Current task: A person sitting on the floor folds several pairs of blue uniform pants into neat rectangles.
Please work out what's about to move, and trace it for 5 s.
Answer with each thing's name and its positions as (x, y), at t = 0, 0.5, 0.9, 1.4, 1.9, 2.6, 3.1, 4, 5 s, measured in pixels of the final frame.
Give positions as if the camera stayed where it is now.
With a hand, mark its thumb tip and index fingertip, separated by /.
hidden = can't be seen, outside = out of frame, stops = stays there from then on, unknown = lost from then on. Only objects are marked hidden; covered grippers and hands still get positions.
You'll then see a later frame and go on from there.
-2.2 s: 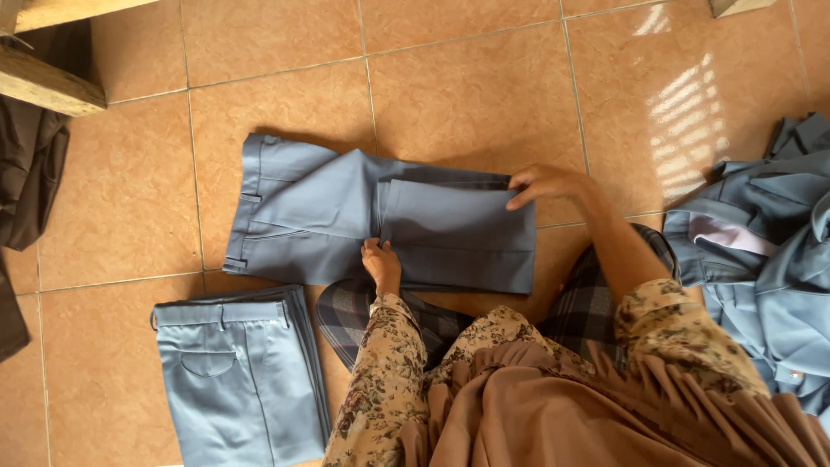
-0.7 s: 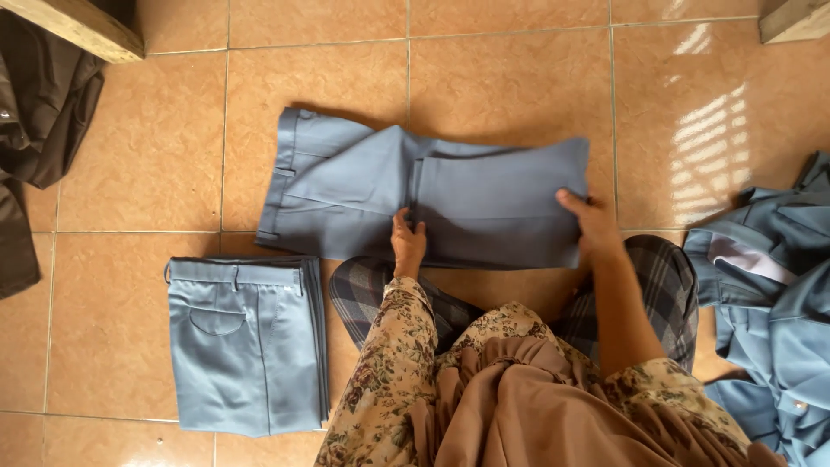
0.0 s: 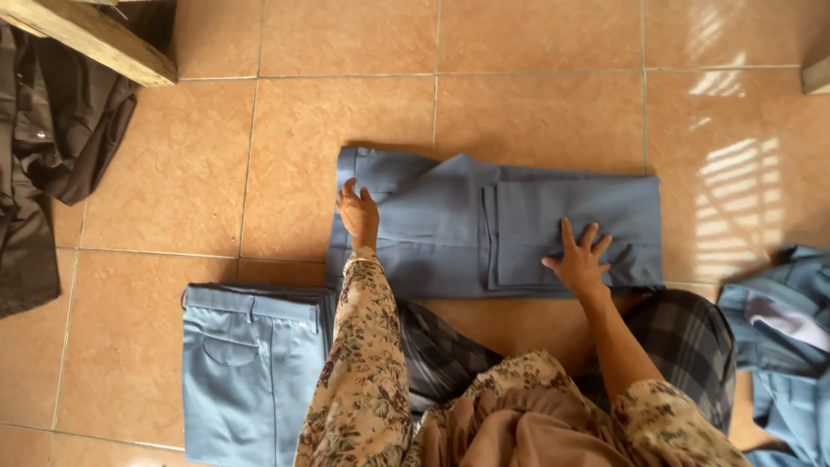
blue uniform pants: (493, 227) (491, 229) (493, 224) (493, 230) (489, 224) (485, 226) (476, 235) (454, 248) (490, 209)
left hand: (364, 190)/(356, 180) (327, 153)/(322, 157) (336, 179)/(331, 196) (348, 241)/(331, 241) (513, 289)/(497, 253) (554, 296)/(539, 294) (514, 307)/(503, 311) (414, 252)/(406, 241) (433, 269)/(423, 264)
right hand: (547, 262)/(566, 223) (550, 261)/(571, 221) (554, 256)/(575, 215) (559, 253)/(581, 218) (634, 250)/(653, 242) (486, 236)/(506, 184) (533, 290)/(537, 268) (513, 310)/(512, 277) (543, 281)/(553, 278)

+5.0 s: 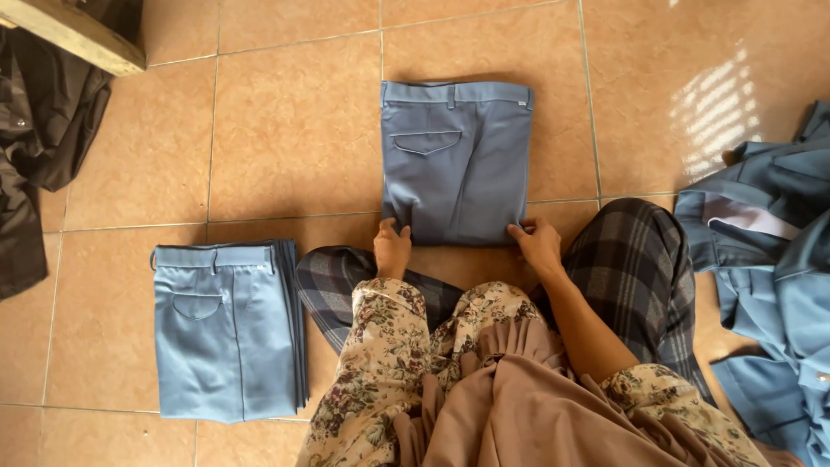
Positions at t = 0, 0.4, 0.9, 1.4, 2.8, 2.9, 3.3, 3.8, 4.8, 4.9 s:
blue uniform pants: (455, 162) (458, 162) (458, 163) (458, 156) (459, 154) (459, 159) (461, 162) (461, 162) (473, 120) (474, 119)
left hand: (406, 228)/(398, 225) (411, 217)/(415, 218) (407, 210)/(403, 224) (387, 185)/(388, 195) (396, 213)/(399, 207) (403, 215)/(397, 213) (408, 212)/(385, 217) (401, 196)/(390, 207) (392, 155)/(398, 160) (410, 155)/(409, 165)
right hand: (512, 227)/(523, 225) (518, 228)/(524, 227) (535, 208)/(539, 208) (555, 200)/(555, 201) (558, 191)/(554, 193) (552, 195)/(551, 198) (540, 214)/(547, 212) (526, 193)/(541, 182) (554, 141)/(566, 134) (557, 141)/(572, 127)

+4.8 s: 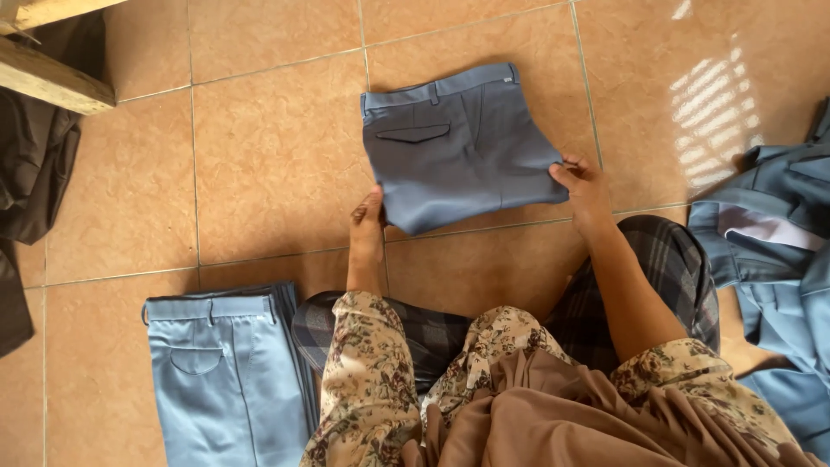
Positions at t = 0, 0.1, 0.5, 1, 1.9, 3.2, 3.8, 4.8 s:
blue uniform pants: (458, 150) (459, 150) (460, 153) (457, 156) (460, 154) (446, 160) (443, 169) (391, 246)
left hand: (377, 194)/(384, 196) (395, 193)/(396, 200) (417, 204)/(411, 213) (419, 229)/(404, 238) (425, 253)/(419, 251) (391, 234)/(364, 232) (411, 263)/(404, 256) (320, 313)/(308, 298)
right hand: (546, 168)/(557, 158) (549, 168)/(563, 150) (556, 176)/(570, 154) (545, 186)/(562, 166) (548, 188)/(557, 169) (538, 204)/(553, 181) (505, 244)/(527, 212) (440, 155)/(449, 150)

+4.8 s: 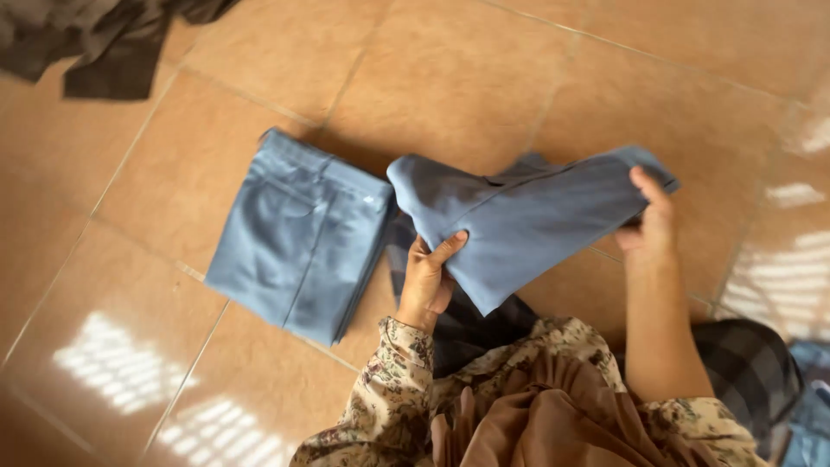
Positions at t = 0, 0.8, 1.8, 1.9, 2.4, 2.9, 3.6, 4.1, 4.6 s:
blue uniform pants: (519, 221) (321, 226) (322, 237) (317, 237) (321, 229) stops
left hand: (463, 238)/(450, 220) (268, 301)/(262, 311) (267, 309)/(267, 319) (267, 307)/(241, 319) (331, 232)/(305, 218) (415, 179)/(389, 159) (681, 247)/(670, 213) outside outside
right hand: (635, 168)/(632, 169) (361, 187)/(385, 177) (366, 189)/(373, 175) (362, 188)/(356, 167) (353, 217)/(347, 185) (433, 182)/(439, 145) (687, 254)/(723, 236) outside outside

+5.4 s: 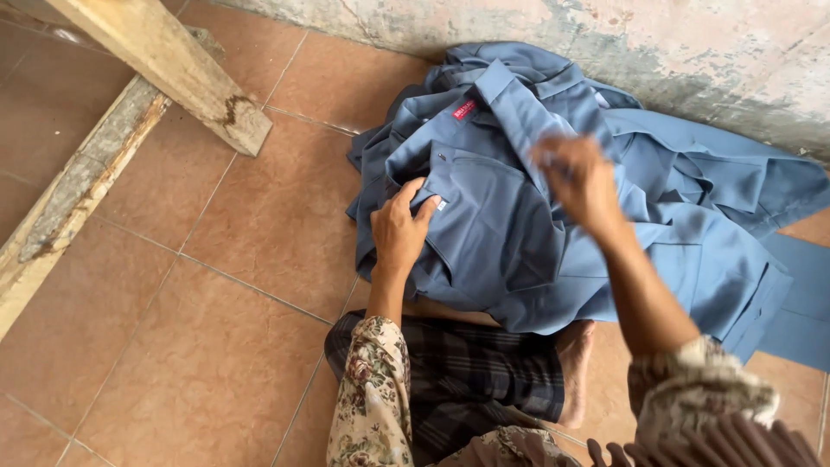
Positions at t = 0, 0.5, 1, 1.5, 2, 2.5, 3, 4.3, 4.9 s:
blue uniform pants: (519, 214) (484, 234) (453, 296) (427, 314) (305, 286) (273, 382) (253, 417) outside outside
left hand: (437, 203)/(424, 185) (359, 197)/(352, 184) (312, 266)/(333, 278) (211, 296)/(240, 297) (110, 410)/(150, 386) outside outside outside outside
right hand: (532, 175)/(533, 165) (459, 146)/(447, 143) (335, 298)/(338, 297) (441, 320)/(448, 311) (314, 227)/(323, 217) (302, 416)/(306, 410) outside (323, 329)/(314, 311) (293, 323)/(279, 296)

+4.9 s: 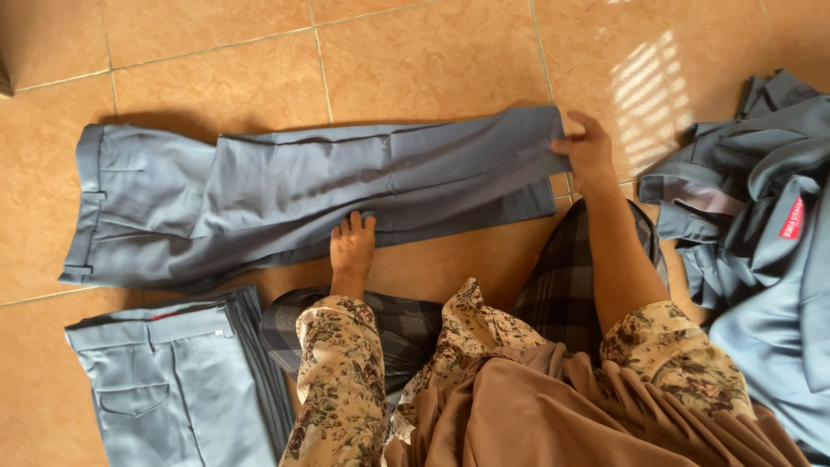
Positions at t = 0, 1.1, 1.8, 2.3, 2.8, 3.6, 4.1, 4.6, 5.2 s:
blue uniform pants: (324, 195) (336, 205) (339, 200) (388, 186) (357, 203) (347, 209) (459, 189) (434, 194) (426, 191)
left hand: (365, 221)/(365, 223) (386, 171)/(387, 155) (368, 140)/(361, 131) (455, 207)/(440, 187) (407, 196)/(423, 192) (360, 241)/(345, 215) (487, 253)/(477, 215) (520, 279)/(516, 262) (371, 231)/(334, 229)
right hand: (550, 147)/(568, 114) (566, 170)/(575, 151) (561, 176)/(570, 155) (616, 138)/(605, 103) (439, 197)/(436, 159) (490, 205)/(505, 187) (542, 148)/(548, 107) (427, 225)/(435, 192) (438, 281)/(439, 224)

